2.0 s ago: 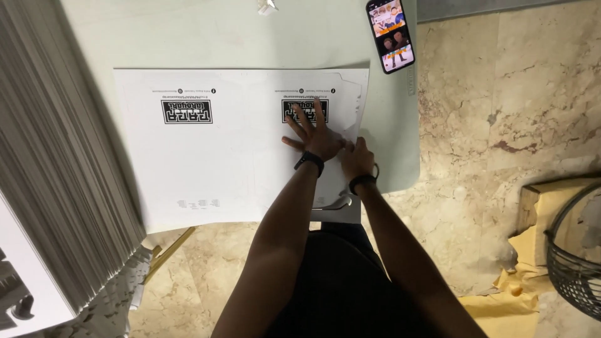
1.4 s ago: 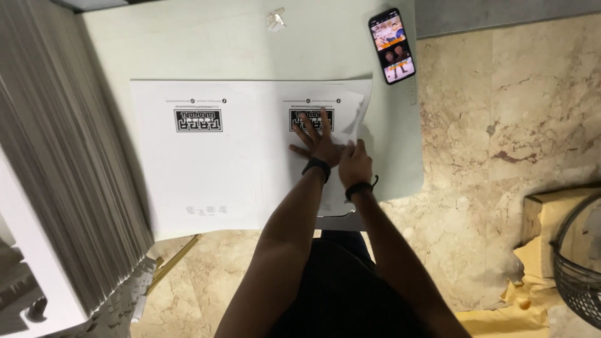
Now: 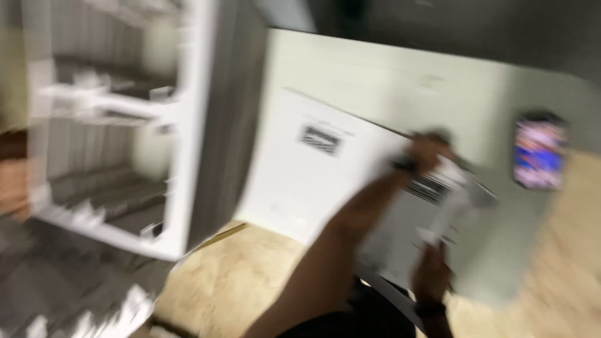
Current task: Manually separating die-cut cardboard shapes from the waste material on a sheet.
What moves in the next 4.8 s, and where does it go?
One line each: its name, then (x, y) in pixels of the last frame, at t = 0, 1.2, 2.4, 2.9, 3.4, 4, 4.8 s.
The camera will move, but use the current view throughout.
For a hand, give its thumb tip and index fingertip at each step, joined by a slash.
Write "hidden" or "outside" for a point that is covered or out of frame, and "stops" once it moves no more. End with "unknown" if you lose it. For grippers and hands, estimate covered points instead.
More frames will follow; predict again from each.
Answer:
stack of white printed die-cut cardboard sheets: (357, 188) (354, 186) (352, 184) (346, 191) (347, 193) (355, 202) (354, 204)
left hand: (446, 155)/(459, 149) (391, 151)/(391, 135) (350, 156)/(352, 131) (319, 244)/(311, 249) (348, 254)/(335, 258) (352, 256)/(339, 259) (317, 239)/(318, 241)
right hand: (429, 249)/(429, 242) (438, 209)/(442, 207) (384, 155)/(376, 175) (368, 199)/(364, 212) (364, 257)/(368, 275) (340, 264)/(362, 277) (342, 248)/(358, 268)

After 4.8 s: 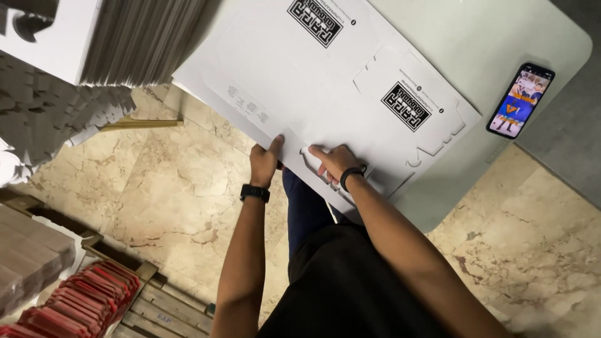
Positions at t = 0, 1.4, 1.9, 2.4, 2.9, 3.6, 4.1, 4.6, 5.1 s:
stack of white printed die-cut cardboard sheets: (336, 105) (337, 93) (335, 97) (342, 94) (348, 82) (342, 87) (346, 84) (347, 104) (346, 76)
left hand: (283, 135)/(279, 142) (298, 145)/(293, 176) (278, 152)/(272, 172) (376, 52)/(393, 11) (378, 56)/(391, 27) (372, 62)/(374, 53) (359, 55)/(358, 55) (374, 84)/(368, 81) (256, 47)/(229, 18)
right hand: (310, 150)/(320, 175) (319, 158)/(323, 173) (323, 161)/(327, 172) (370, 87)/(360, 96) (374, 76)/(365, 98) (363, 99)/(355, 113) (374, 85)/(362, 99) (364, 84)/(355, 107) (353, 92)/(351, 114)

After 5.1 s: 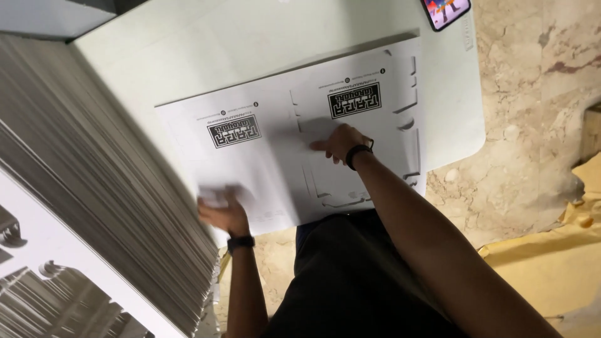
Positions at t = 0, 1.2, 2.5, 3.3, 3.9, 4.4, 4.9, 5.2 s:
stack of white printed die-cut cardboard sheets: (296, 141) (310, 166) (301, 168) (301, 177) (290, 186) (297, 183) (312, 165) (312, 162)
left hand: (231, 187)/(202, 196) (289, 240)/(293, 241) (269, 235)/(269, 240) (256, 247)/(255, 248) (257, 242)/(245, 250) (244, 251)/(239, 241) (242, 234)/(241, 233) (245, 235)/(245, 237)
right hand: (312, 144)/(328, 157) (331, 170)/(345, 175) (275, 240)/(248, 203) (266, 239)/(246, 203) (241, 248)/(224, 211) (245, 247)/(236, 213) (247, 236)/(249, 207) (251, 230)/(246, 201)

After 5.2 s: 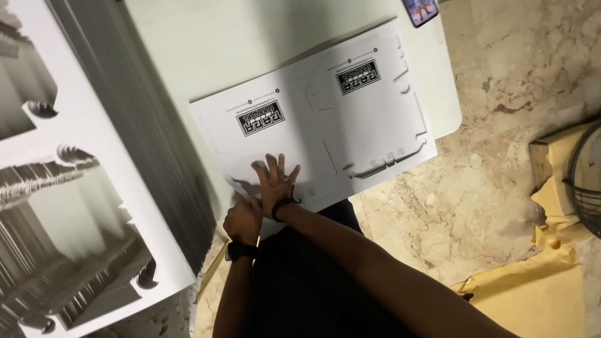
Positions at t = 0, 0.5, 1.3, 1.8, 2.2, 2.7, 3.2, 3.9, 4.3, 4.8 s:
stack of white printed die-cut cardboard sheets: (319, 127) (320, 127) (329, 130) (333, 131) (332, 124) (326, 122) (323, 116) stops
left hand: (251, 198)/(248, 207) (297, 184)/(281, 167) (334, 185)/(329, 139) (342, 186)/(331, 139) (331, 179)/(323, 141) (236, 148)/(212, 148) (225, 134)/(217, 135) (226, 163)/(220, 153) (233, 168)/(230, 172) (235, 172)/(235, 170)
right hand: (255, 199)/(254, 164) (352, 182)/(357, 187) (364, 183)/(345, 188) (361, 179)/(346, 183) (357, 171)/(351, 176) (378, 168)/(397, 158) (235, 132)/(249, 140) (234, 150)/(252, 157) stops

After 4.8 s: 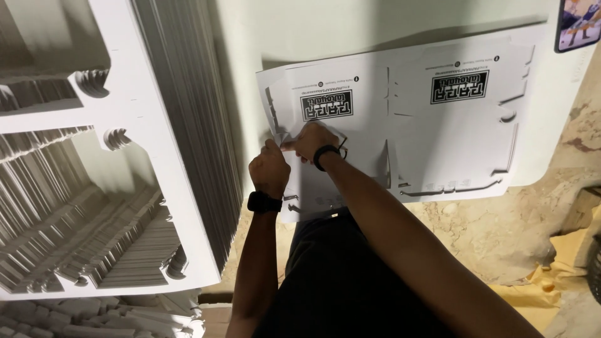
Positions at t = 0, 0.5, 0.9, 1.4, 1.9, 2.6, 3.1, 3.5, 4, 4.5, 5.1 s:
stack of white printed die-cut cardboard sheets: (390, 130) (390, 129) (392, 130) (395, 135) (396, 135) (412, 127) (404, 125) (398, 132) (401, 140) (394, 131) (392, 134)
left hand: (274, 156)/(274, 154) (271, 150)/(266, 148) (279, 158)/(266, 151) (294, 155)/(277, 145) (291, 152)/(265, 135) (301, 78)/(294, 59) (281, 93)/(245, 74) (388, 140)/(391, 93) (385, 132)/(381, 90) (386, 137)/(380, 90) (384, 140)/(385, 92)
right hand: (279, 148)/(297, 158) (281, 146)/(300, 153) (295, 154)/(307, 162) (303, 159)/(308, 152) (364, 76)/(366, 69) (337, 92)/(350, 87) (393, 72)/(405, 39) (390, 75)/(398, 54) (404, 111)/(410, 99) (491, 134)/(527, 123) (475, 197)/(466, 190)

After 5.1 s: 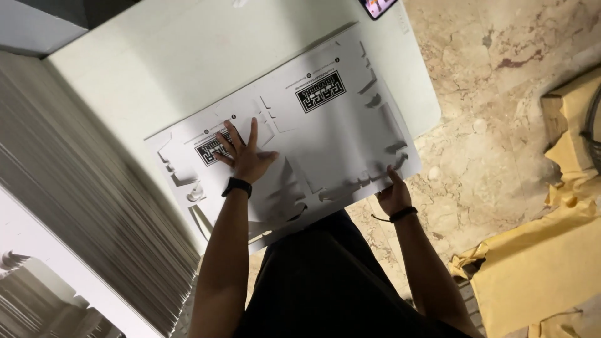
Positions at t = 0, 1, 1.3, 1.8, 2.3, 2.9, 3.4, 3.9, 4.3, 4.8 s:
stack of white printed die-cut cardboard sheets: (286, 146) (290, 149) (288, 154) (273, 171) (276, 169) (276, 164) (280, 154) (264, 173) (264, 177) (266, 180)
left hand: (276, 154)/(253, 118) (276, 157)/(253, 122) (275, 155)/(251, 122) (265, 165)/(252, 128) (280, 174)/(253, 129) (249, 174)/(246, 166) (218, 250)/(211, 251) (206, 276)/(203, 266) (201, 280)/(208, 261) (230, 237)/(235, 239)
right hand: (390, 162)/(385, 159) (388, 136)/(389, 135) (386, 167)/(390, 160) (346, 238)/(347, 217) (362, 203)/(383, 208) (382, 163)/(386, 154) (357, 151)/(367, 127) (246, 260)/(230, 242) (248, 274)/(228, 252) (265, 233)/(261, 224)

